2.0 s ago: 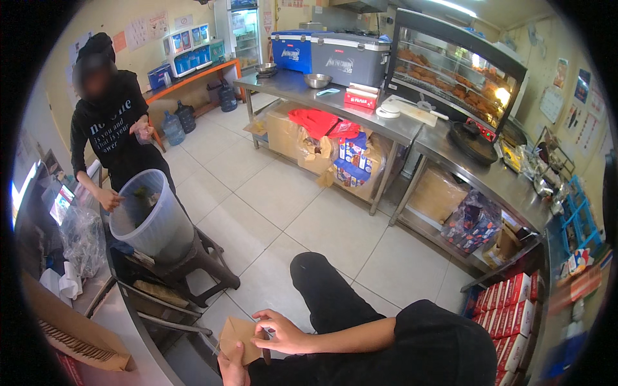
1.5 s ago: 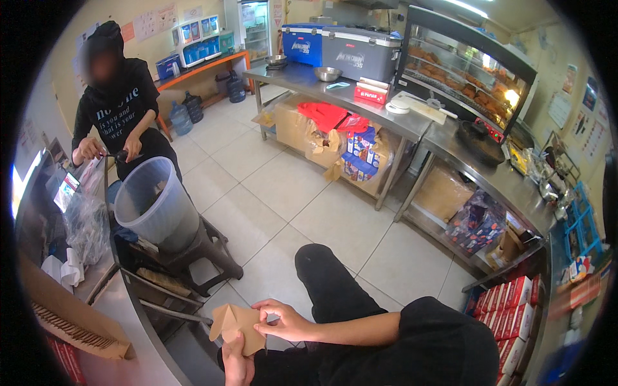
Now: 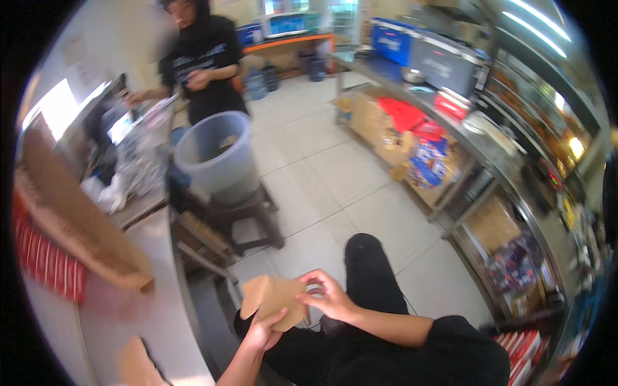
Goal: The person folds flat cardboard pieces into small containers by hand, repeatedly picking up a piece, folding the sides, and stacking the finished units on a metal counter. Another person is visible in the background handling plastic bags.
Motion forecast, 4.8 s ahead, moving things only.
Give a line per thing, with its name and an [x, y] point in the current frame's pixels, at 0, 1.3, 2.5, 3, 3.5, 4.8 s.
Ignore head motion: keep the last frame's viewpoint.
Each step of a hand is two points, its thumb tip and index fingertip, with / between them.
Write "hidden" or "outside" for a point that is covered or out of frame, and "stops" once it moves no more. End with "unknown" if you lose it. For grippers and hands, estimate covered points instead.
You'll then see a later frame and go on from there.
small brown cardboard container: [275, 300] [294, 302] [279, 291] [279, 284] [279, 289] [288, 311]
left hand: [285, 310]/[286, 292] [305, 316]/[304, 295] [272, 289]/[282, 285] [277, 292]/[287, 290] [275, 295]/[287, 284] [285, 306]/[285, 295]
right hand: [298, 299]/[302, 281] [303, 301]/[301, 269] [297, 308]/[299, 303] [299, 292]/[310, 292] [303, 293]/[300, 268] [288, 300]/[292, 289]

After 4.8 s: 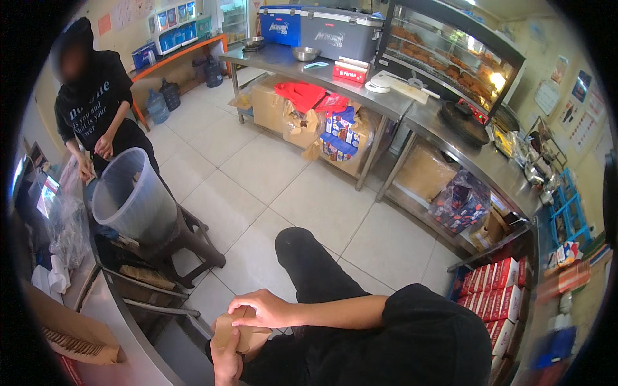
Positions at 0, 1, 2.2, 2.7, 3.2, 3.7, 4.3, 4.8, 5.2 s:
small brown cardboard container: [241, 334] [242, 339] [240, 336] [249, 336] [240, 307] [234, 299] [266, 274] [265, 273] [265, 248]
tall stack of nested cardboard containers: [68, 333] [68, 333] [68, 333] [68, 333] [68, 333] [68, 333] [68, 333] hidden [70, 349]
left hand: [235, 330]/[232, 318] [235, 331]/[228, 315] [233, 330]/[226, 318] [246, 339]/[238, 324] [212, 328]/[199, 324] [242, 325]/[231, 331] unknown
right hand: [235, 324]/[235, 311] [231, 314]/[232, 309] [233, 313]/[233, 311] [253, 328]/[245, 313] [256, 310]/[256, 292] [251, 302]/[254, 291] [283, 284]/[277, 267] [282, 280]/[280, 265] [285, 257]/[280, 237]

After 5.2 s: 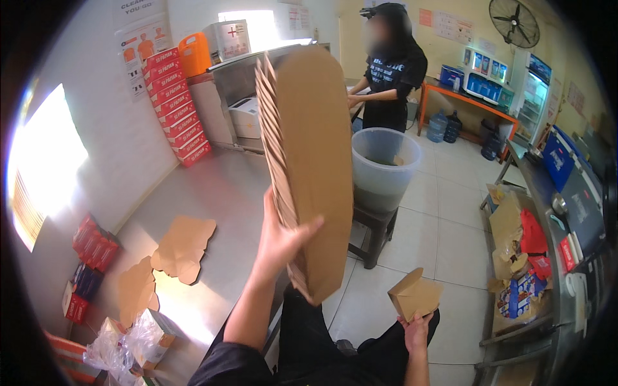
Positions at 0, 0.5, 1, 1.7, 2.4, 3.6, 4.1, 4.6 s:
small brown cardboard container: [415, 295] [495, 195] [435, 173] [432, 188] [480, 261] [461, 260] hidden hidden
tall stack of nested cardboard containers: [309, 174] [359, 242] [374, 255] [385, 251] [409, 295] [399, 290] [311, 181] [219, 131]
left hand: [322, 220]/[285, 182] [348, 301]/[310, 260] [355, 307]/[322, 265] [356, 312]/[325, 268] [363, 334]/[351, 288] [359, 327]/[342, 281] [325, 271]/[279, 212] [244, 135]/[194, 140]
right hand: [417, 314]/[427, 303] [494, 236]/[528, 202] [442, 215]/[483, 147] [476, 197]/[474, 167] [475, 301]/[458, 294] [450, 291]/[428, 284] [473, 248]/[474, 241] [401, 330]/[409, 318]

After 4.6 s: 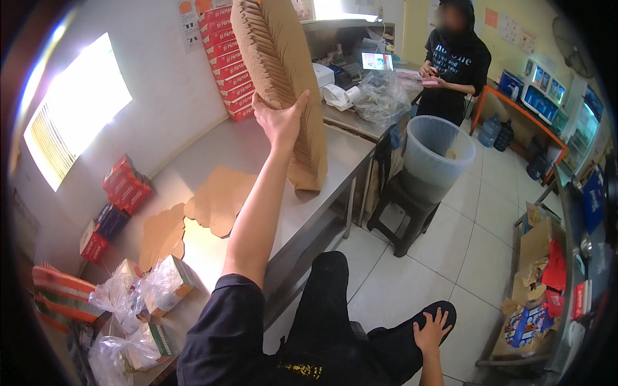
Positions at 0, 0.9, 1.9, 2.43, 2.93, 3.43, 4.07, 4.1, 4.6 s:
tall stack of nested cardboard containers: [282, 87] [294, 84] stops
flat die-cut cardboard piece: [218, 199] [218, 199] [223, 189] [207, 165] [310, 182] [397, 264] [381, 263] stops
left hand: [309, 95]/[254, 92] [284, 146]/[261, 128] [231, 193]/[227, 196] [197, 170]/[193, 173] [191, 205]/[187, 190] [379, 246]/[377, 251] [373, 256]/[374, 256] [374, 256]/[374, 255] [377, 264]/[372, 267]

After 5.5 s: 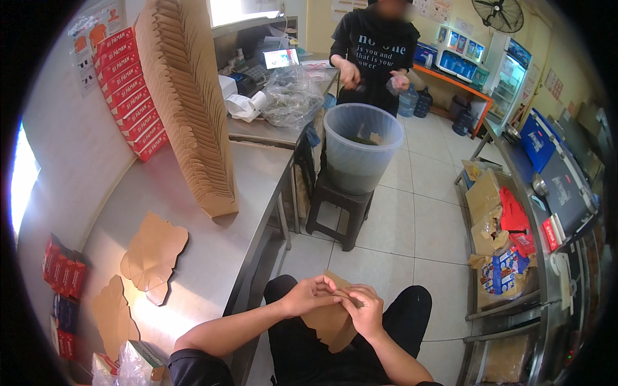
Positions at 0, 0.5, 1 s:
left hand: [337, 300]/[334, 290] [334, 300]/[336, 294] [322, 293]/[320, 287]

